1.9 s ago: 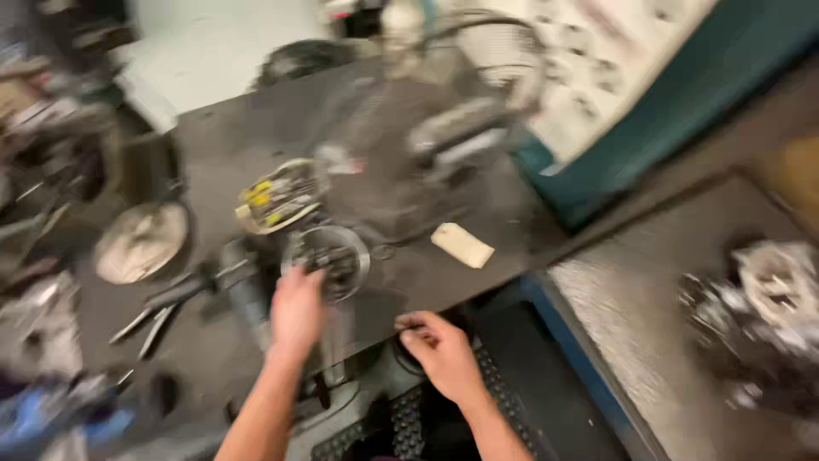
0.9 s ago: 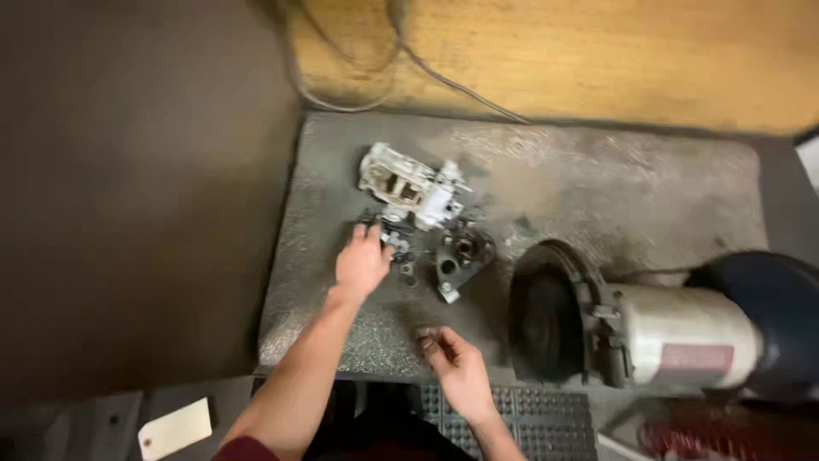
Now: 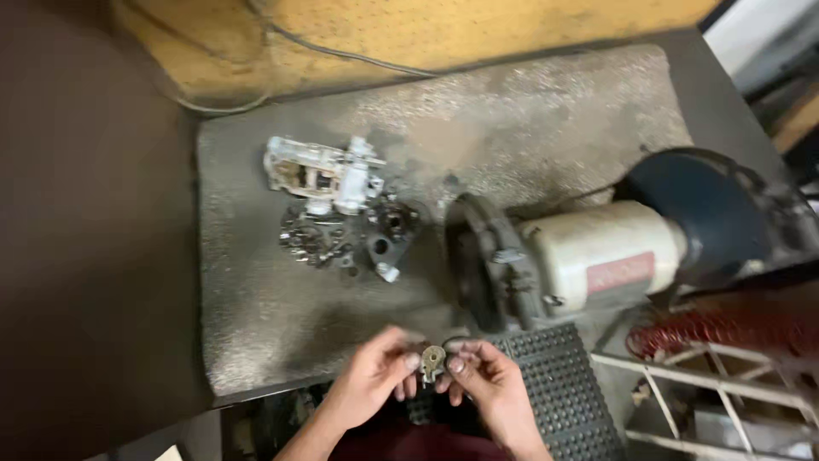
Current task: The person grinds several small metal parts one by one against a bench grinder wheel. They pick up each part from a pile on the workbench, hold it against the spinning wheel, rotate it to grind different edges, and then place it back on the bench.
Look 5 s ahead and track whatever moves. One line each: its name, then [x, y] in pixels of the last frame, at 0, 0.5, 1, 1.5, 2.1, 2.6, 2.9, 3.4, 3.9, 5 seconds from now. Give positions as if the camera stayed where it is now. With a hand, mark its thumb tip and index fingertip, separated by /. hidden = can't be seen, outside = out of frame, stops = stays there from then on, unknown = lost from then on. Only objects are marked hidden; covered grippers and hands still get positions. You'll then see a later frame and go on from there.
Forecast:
small flat metal lever plate with holes: [433, 361] [489, 353] [490, 343] [498, 343] [503, 343] [570, 364] [691, 334] [712, 297] [709, 295] [700, 299]
left hand: [418, 357]/[426, 347] [474, 350]/[479, 361] [467, 337]/[470, 345] [468, 337]/[492, 351] [485, 344]/[488, 356] [563, 371]/[571, 378] [679, 334]/[676, 349] [689, 301]/[702, 321] [683, 299]/[703, 315] [677, 307]/[692, 321]
right hand: [454, 363]/[447, 348] [512, 365]/[498, 351] [511, 346]/[506, 346] [520, 339]/[510, 352] [515, 337]/[511, 360] [590, 367]/[576, 361] [710, 340]/[698, 344] [728, 292]/[742, 311] [724, 291]/[724, 302] [713, 294]/[725, 317]

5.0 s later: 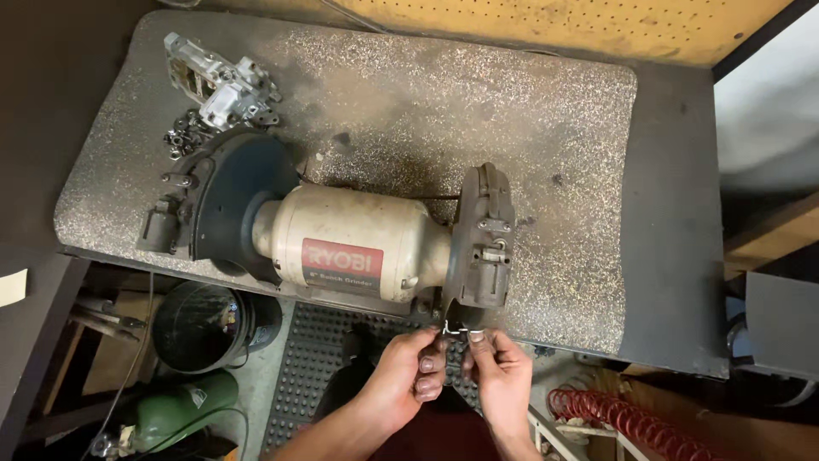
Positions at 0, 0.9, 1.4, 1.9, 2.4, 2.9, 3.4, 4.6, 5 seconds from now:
small flat metal lever plate with holes: [461, 332] [455, 334] [476, 329] [476, 329] [469, 335] [464, 343] [461, 333] [499, 365] [474, 379]
left hand: [438, 331]/[438, 348] [435, 340]/[438, 356] [452, 331]/[455, 347] [451, 331]/[456, 348] [447, 333]/[451, 357] [442, 340]/[435, 367] [439, 331]/[440, 352] [473, 366]/[475, 392] [448, 378]/[450, 371]
right hand: [473, 332]/[471, 359] [469, 331]/[475, 358] [489, 330]/[489, 351] [490, 328]/[492, 361] [486, 337]/[486, 362] [478, 349]/[479, 378] [475, 332]/[475, 366] [518, 372]/[513, 359] [507, 391]/[490, 368]

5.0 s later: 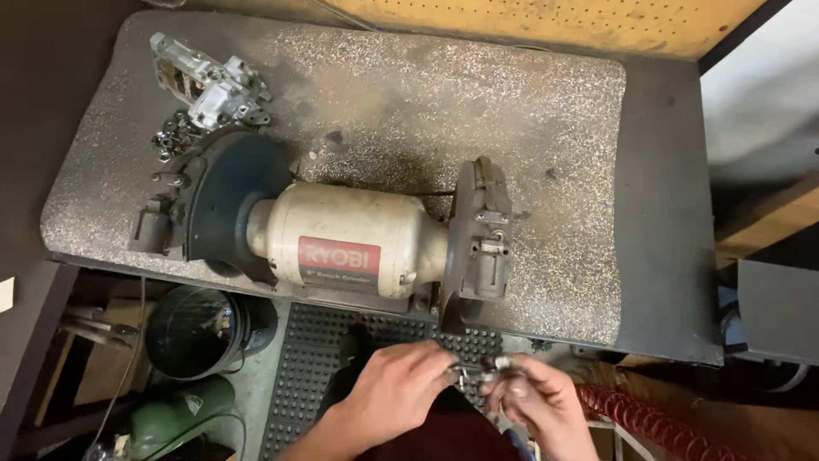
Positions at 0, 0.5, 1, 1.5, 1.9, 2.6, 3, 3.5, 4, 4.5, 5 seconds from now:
small flat metal lever plate with holes: [475, 374] [448, 369] [284, 342] [225, 280] [238, 279] [246, 278] [247, 278] [240, 283] [236, 284] [226, 292] [220, 291]
left hand: [449, 373]/[450, 367] [417, 373]/[418, 383] [250, 343]/[244, 365] [215, 251]/[209, 273] [232, 257]/[228, 271] [222, 258]/[243, 254] [240, 284]/[245, 287] [236, 279]/[232, 281] [229, 278]/[227, 275] [212, 281]/[210, 287] [193, 282]/[195, 300]
right hand: [508, 385]/[490, 362] [472, 382]/[475, 369] [314, 351]/[319, 345] [240, 285]/[241, 297] [251, 282]/[250, 298] [251, 292]/[264, 303] [252, 292]/[259, 298] [245, 292]/[249, 305] [242, 289]/[245, 298] [241, 295]/[244, 301] [240, 306]/[238, 313]

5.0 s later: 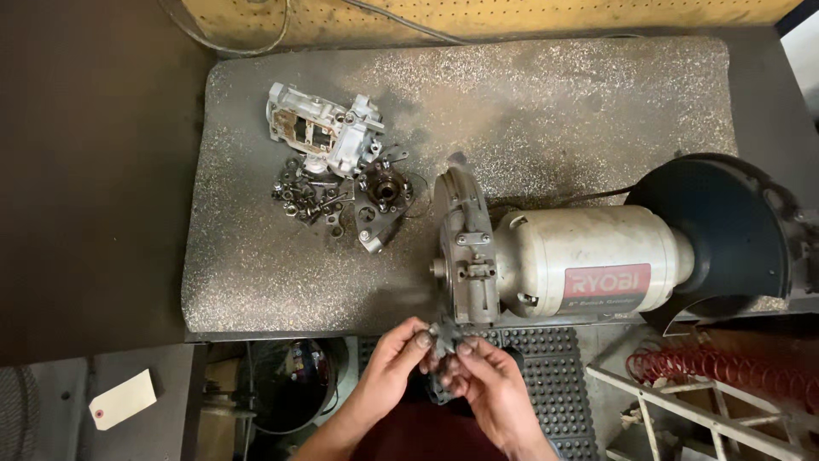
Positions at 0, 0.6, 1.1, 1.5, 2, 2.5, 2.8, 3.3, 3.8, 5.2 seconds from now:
small flat metal lever plate with holes: [444, 339] [456, 338] [563, 376] [710, 369] [708, 331] [755, 348] [718, 335] [698, 325] [703, 327] [774, 365]
left hand: [429, 336]/[431, 354] [443, 337]/[449, 343] [569, 400]/[563, 400] [730, 357]/[725, 352] [729, 324]/[716, 334] [793, 361]/[794, 358] [751, 333]/[737, 340] [714, 321]/[700, 327] [721, 321]/[708, 335] [793, 367]/[774, 372]
right hand: [459, 350]/[459, 357] [466, 344]/[462, 354] [562, 388]/[550, 396] [700, 374]/[693, 387] [695, 347]/[691, 351] [734, 358]/[722, 367] [704, 351]/[695, 353] [685, 342]/[683, 350] [687, 342]/[681, 349] [799, 376]/[765, 377]

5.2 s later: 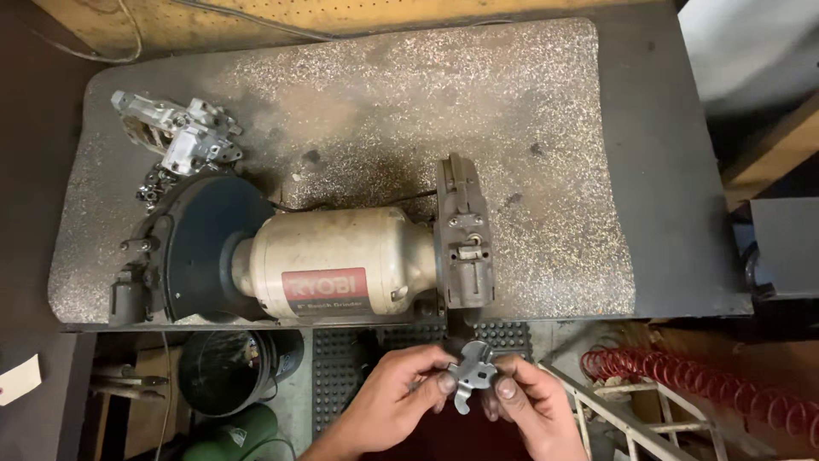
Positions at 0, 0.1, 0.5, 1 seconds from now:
small flat metal lever plate with holes: [472, 373] [477, 379] [467, 378] [471, 348]
left hand: [453, 376]/[461, 381] [456, 386]/[457, 391] [439, 345]/[450, 359] [450, 334]/[449, 355]
right hand: [502, 385]/[487, 384] [509, 387]/[489, 380] [484, 384]/[486, 386] [491, 341]/[474, 348]

